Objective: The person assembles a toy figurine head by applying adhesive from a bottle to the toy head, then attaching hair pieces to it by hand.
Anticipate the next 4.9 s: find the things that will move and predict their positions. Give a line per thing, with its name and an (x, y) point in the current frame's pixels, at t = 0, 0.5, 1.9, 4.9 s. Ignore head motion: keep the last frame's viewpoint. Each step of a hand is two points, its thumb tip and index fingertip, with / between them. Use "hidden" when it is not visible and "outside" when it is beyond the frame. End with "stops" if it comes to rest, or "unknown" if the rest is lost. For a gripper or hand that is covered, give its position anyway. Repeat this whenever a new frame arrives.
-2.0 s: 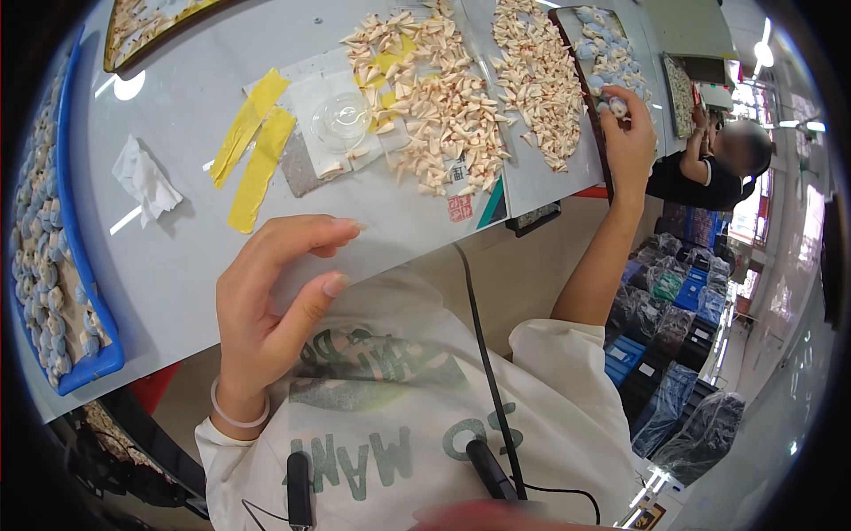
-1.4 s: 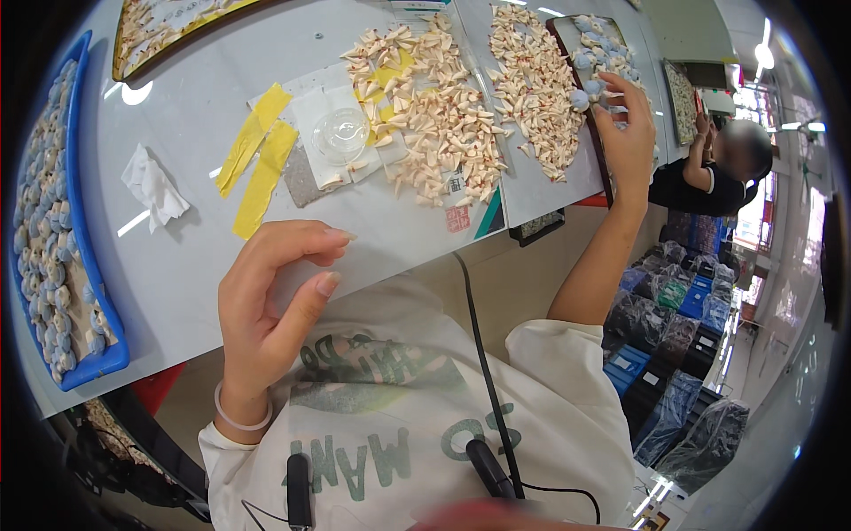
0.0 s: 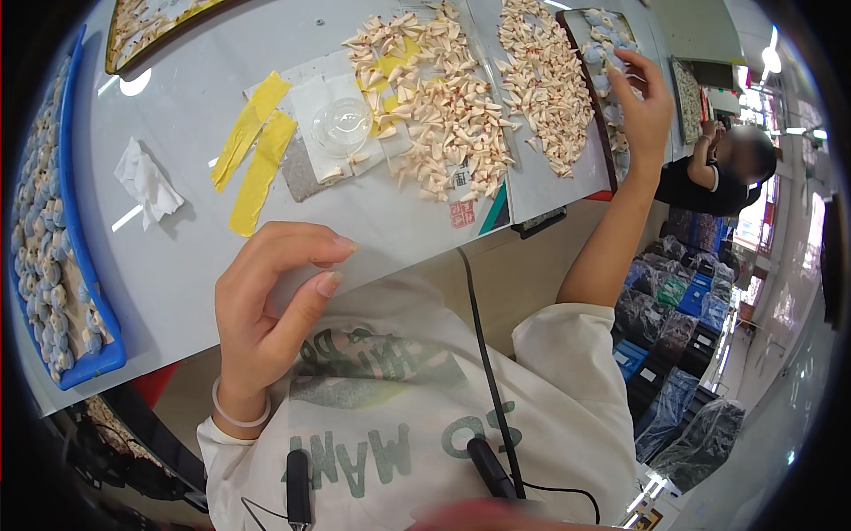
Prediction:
translucent glue bottle: hidden hidden (470, 58) (392, 94)
left hand: (328, 279)/(333, 253) (329, 279)/(334, 252) (343, 293)/(353, 268) (344, 292)/(354, 265)
right hand: (614, 74)/(617, 56) (607, 67)/(611, 50) (503, 73)/(486, 28) (453, 87)/(484, 29)

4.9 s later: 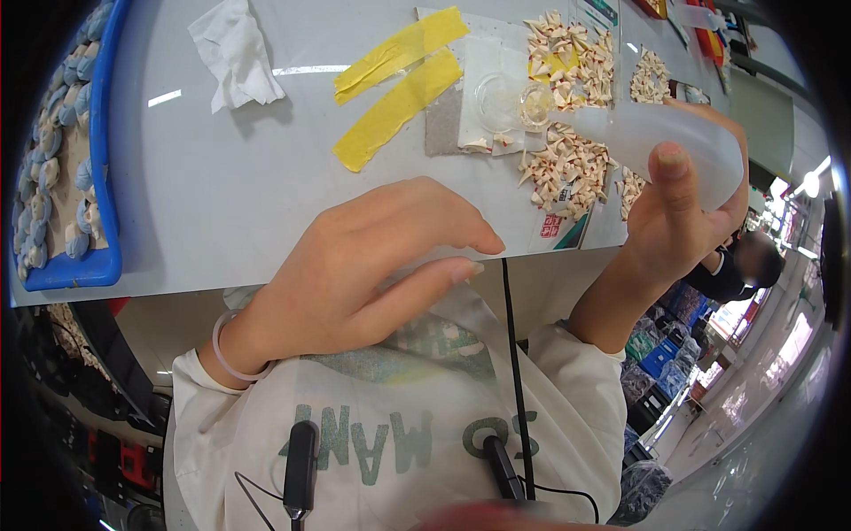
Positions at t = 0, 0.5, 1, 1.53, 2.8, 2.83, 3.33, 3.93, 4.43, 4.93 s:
translucent glue bottle: (672, 150) (650, 68) outside outside outside outside outside outside hidden hidden
blue-haired toy head: hidden hidden hidden hidden hidden hidden hidden (344, 245) (414, 219) (435, 240)
small pointed cream ear piece: hidden hidden hidden hidden hidden hidden (696, 185) (686, 192) (659, 189) (710, 194)
left hand: (453, 271)/(479, 248) (449, 270)/(473, 248) (450, 273)/(472, 250) (444, 261)/(461, 238) unknown
right hand: (667, 150)/(680, 106) (660, 56)/(662, 29) (650, 27)/outside (654, 147)/(658, 128) (683, 153)/(689, 141) (683, 153)/(689, 141) (704, 195)/(712, 182) (694, 204)/(700, 191) (664, 199)/(666, 185) (718, 203)/(721, 187)

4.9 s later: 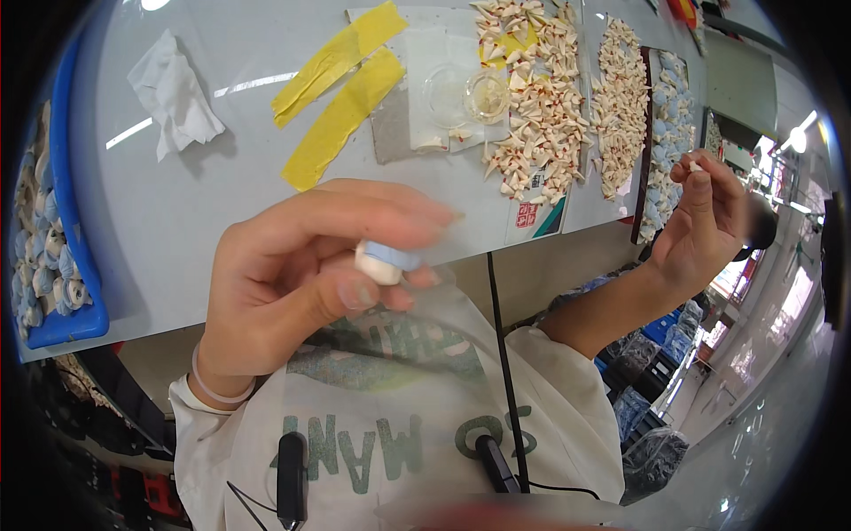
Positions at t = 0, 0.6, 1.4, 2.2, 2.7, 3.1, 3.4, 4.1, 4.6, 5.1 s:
blue-haired toy head: (386, 262) (398, 262) (393, 243) (401, 262) (358, 240) (359, 234) (361, 234) (361, 248) stops
small pointed cream ear piece: (694, 166) (516, 95) (545, 242) (422, 264) (371, 249) (370, 251) (332, 243) (325, 244) (310, 235) (318, 231)
small pointed cream ear piece: hidden hidden hidden hidden hidden hidden (594, 127) (605, 196) (575, 106) (509, 91)
left hand: (392, 280)/(397, 215) (414, 313)/(416, 247) (404, 292)/(390, 203) (404, 307)/(390, 225) (408, 322)/(352, 185) (401, 327)/(359, 187) (406, 325)/(353, 173) (395, 354)/(347, 180) (382, 349)/(346, 169) (387, 360)/(358, 199)
right hand: (703, 175)/(705, 157) (527, 98)/(546, 77) (546, 231)/(572, 205) (406, 261)/(448, 249) (582, 153)/(597, 127) (570, 137)/(574, 121) (600, 137)/(610, 133) (607, 203)/(601, 182) (589, 107)/(601, 89) (521, 87)/(539, 74)

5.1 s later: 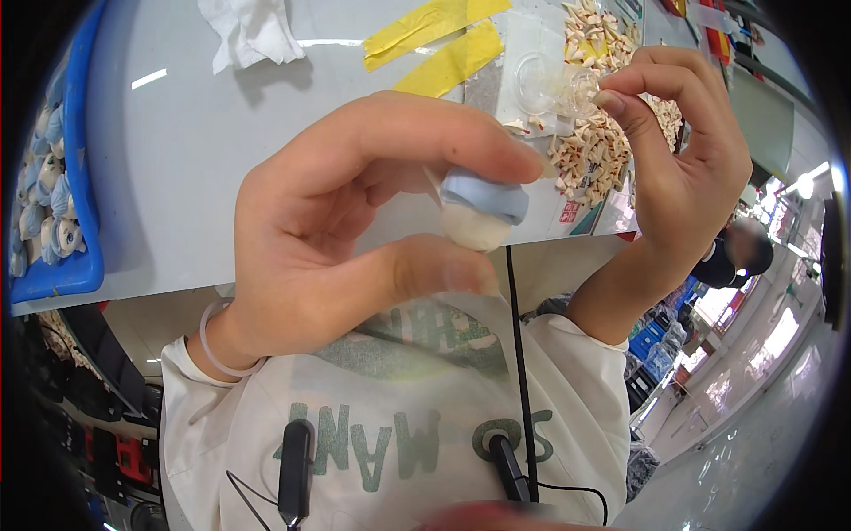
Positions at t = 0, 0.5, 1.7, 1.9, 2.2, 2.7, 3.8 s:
blue-haired toy head: (480, 208) (474, 211) (474, 219) (477, 208) (473, 191) (472, 188) hidden
small pointed cream ear piece: (594, 92) (555, 239) (515, 227) (517, 215) (494, 210) hidden hidden
left hand: (496, 339)/(484, 158) (485, 347)/(470, 144) (495, 350)/(475, 163) (516, 296)/(474, 125) (485, 238)/(434, 60) (428, 207)/(465, 79) unknown
right hand: (605, 91)/(625, 84) (556, 257)/(591, 210) (502, 234)/(548, 185) (511, 252)/(556, 174) (436, 251)/(509, 118) (451, 216)/(502, 131) (699, 205)/(718, 188)

